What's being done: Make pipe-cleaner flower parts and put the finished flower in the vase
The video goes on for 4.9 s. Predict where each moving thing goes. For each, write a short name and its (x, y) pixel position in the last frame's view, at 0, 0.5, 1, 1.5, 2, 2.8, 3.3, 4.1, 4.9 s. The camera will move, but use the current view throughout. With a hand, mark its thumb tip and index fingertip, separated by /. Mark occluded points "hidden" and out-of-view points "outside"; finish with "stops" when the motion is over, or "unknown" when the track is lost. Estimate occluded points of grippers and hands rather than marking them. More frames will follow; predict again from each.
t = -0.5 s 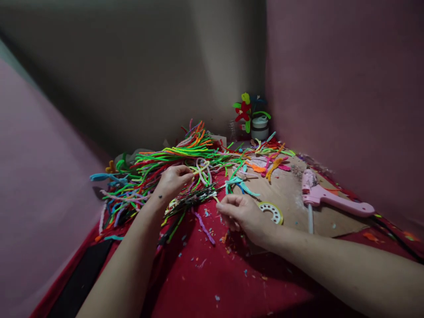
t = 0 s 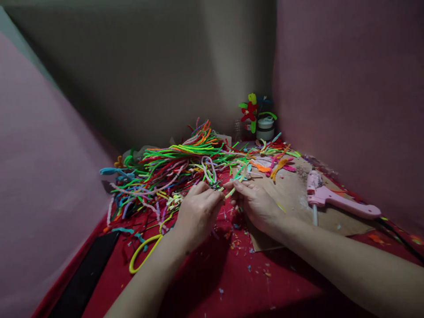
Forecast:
pale yellow pipe cleaner: (229, 194) (236, 198) (241, 192) (247, 195) (250, 188) (240, 189) (232, 178) (236, 182) (226, 189)
left hand: (224, 200)/(222, 206) (217, 211)/(221, 217) (211, 213)/(215, 220) (224, 220)/(226, 232) (224, 213)/(221, 226) (213, 210)/(211, 219) (204, 197)/(206, 201) (219, 212)/(219, 218) (216, 199)/(217, 188)
right hand: (233, 181)/(230, 189) (257, 154)/(253, 160) (275, 139)/(269, 147) (281, 132)/(277, 140) (270, 141)/(269, 141) (276, 142)/(272, 146) (262, 151)/(263, 149) (231, 184)/(236, 185) (236, 180)/(236, 178)

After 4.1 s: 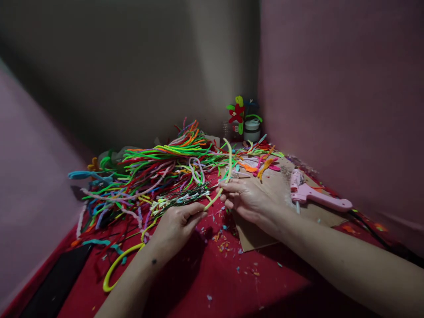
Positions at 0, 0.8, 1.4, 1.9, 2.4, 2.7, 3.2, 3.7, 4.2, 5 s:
pale yellow pipe cleaner: (224, 183) (214, 190) (208, 205) (210, 210) (203, 204) (193, 203) (187, 198) stops
left hand: (207, 215)/(207, 221) (203, 201)/(204, 190) (199, 202)/(200, 195) (200, 203)/(209, 210) (208, 209)/(210, 196) (201, 200)/(208, 205) (199, 198)/(204, 198) (208, 203)/(210, 209) (207, 203)/(207, 206) (202, 199)/(200, 200)
right hand: (219, 185)/(224, 186) (224, 181)/(224, 178) (216, 195)/(212, 196) (213, 201)/(208, 203) (206, 217)/(210, 227) (206, 212)/(202, 225) (208, 212)/(213, 209) (205, 217)/(213, 215) (201, 213)/(206, 218) (202, 219)/(208, 222)

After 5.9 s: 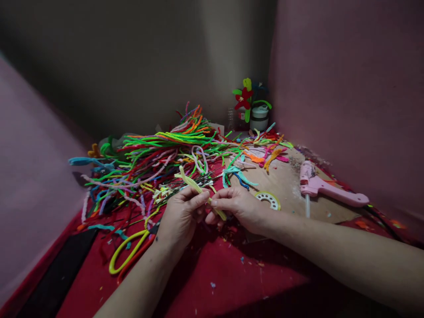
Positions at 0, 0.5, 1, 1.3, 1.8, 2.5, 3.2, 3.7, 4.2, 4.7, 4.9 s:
pale yellow pipe cleaner: (201, 192) (202, 192) (209, 191) (217, 199) (208, 208) (208, 199) (204, 199) (212, 211) (212, 211) (214, 222) (215, 217)
left hand: (211, 193)/(205, 198) (211, 193)/(206, 198) (206, 199)/(213, 197) (208, 206)/(209, 206) (211, 206)/(204, 213) (209, 208)/(205, 220) (204, 202)/(201, 214) (202, 201)/(201, 211) (206, 202)/(202, 216) (206, 200)/(206, 210) (208, 197)/(206, 202)
right hand: (209, 203)/(212, 210) (210, 202)/(211, 210) (213, 203)/(215, 208) (217, 207)/(224, 219) (216, 208)/(218, 218) (216, 216)/(220, 227) (211, 203)/(205, 201) (210, 207)/(209, 217) (207, 213)/(214, 224) (206, 220)/(210, 228) (207, 211)/(212, 217)

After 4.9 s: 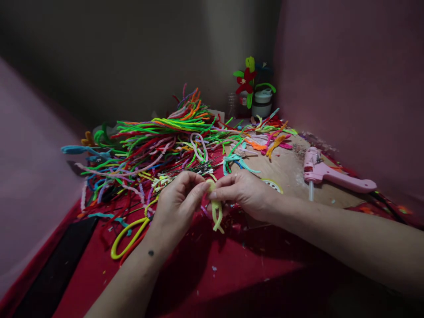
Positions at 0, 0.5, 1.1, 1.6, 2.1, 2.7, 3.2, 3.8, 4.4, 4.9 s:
pale yellow pipe cleaner: (215, 203) (221, 182) (221, 182) (220, 183) stops
left hand: (208, 184)/(206, 189) (231, 201)/(226, 197) (222, 196)/(219, 200) (216, 188)/(215, 190) (217, 196)/(219, 192) (217, 198)/(220, 195) (220, 197)/(223, 199) (225, 195)/(220, 201) (219, 195)/(216, 199) (226, 196)/(217, 180)
right hand: (207, 197)/(212, 204) (214, 175)/(221, 179) (216, 174)/(225, 180) (214, 175)/(220, 183) (214, 181)/(222, 189) (217, 184)/(221, 189) (218, 186)/(221, 192) (216, 185)/(221, 191) (213, 186)/(220, 192) (214, 184)/(216, 184)

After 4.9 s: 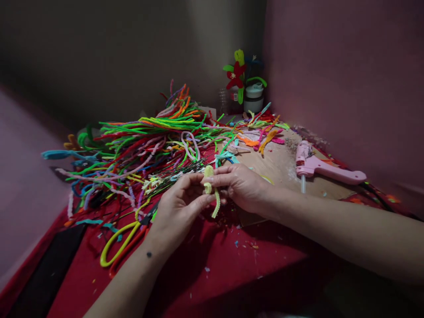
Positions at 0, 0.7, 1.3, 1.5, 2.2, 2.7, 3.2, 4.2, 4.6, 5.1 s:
pale yellow pipe cleaner: (210, 185) (212, 183) (211, 184) (210, 183) (201, 176) (202, 174) (202, 176) (204, 172) (207, 176) (206, 180)
left hand: (217, 195)/(207, 180) (205, 197)/(195, 200) (212, 193)/(208, 184) (212, 191)/(207, 194) (201, 184)/(198, 189) (207, 188)/(202, 191) (203, 192)/(202, 187) (207, 189)/(206, 176) (206, 188)/(208, 192) (200, 190)/(203, 191)
right hand: (203, 184)/(205, 184) (204, 178)/(214, 180) (200, 182)/(207, 186) (200, 181)/(206, 186) (201, 200)/(206, 197) (205, 175)/(213, 181) (207, 187)/(215, 196) (200, 179)/(205, 186) (204, 179)/(212, 187) (203, 186)/(208, 191)

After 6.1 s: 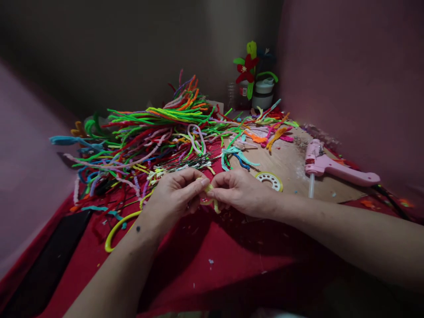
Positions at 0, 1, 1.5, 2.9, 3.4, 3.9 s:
pale yellow pipe cleaner: (209, 190) (212, 178) (207, 175) (209, 187) (212, 191) (217, 163)
left hand: (209, 179)/(207, 190) (217, 180)/(217, 182) (215, 176)/(212, 182) (215, 180)/(215, 185) (207, 175)/(209, 180) (231, 187)/(227, 198)
right hand: (208, 192)/(216, 205) (208, 182)/(216, 193) (216, 182)/(213, 188) (206, 194)/(215, 199) (204, 196)/(216, 205) (212, 169)/(223, 178)

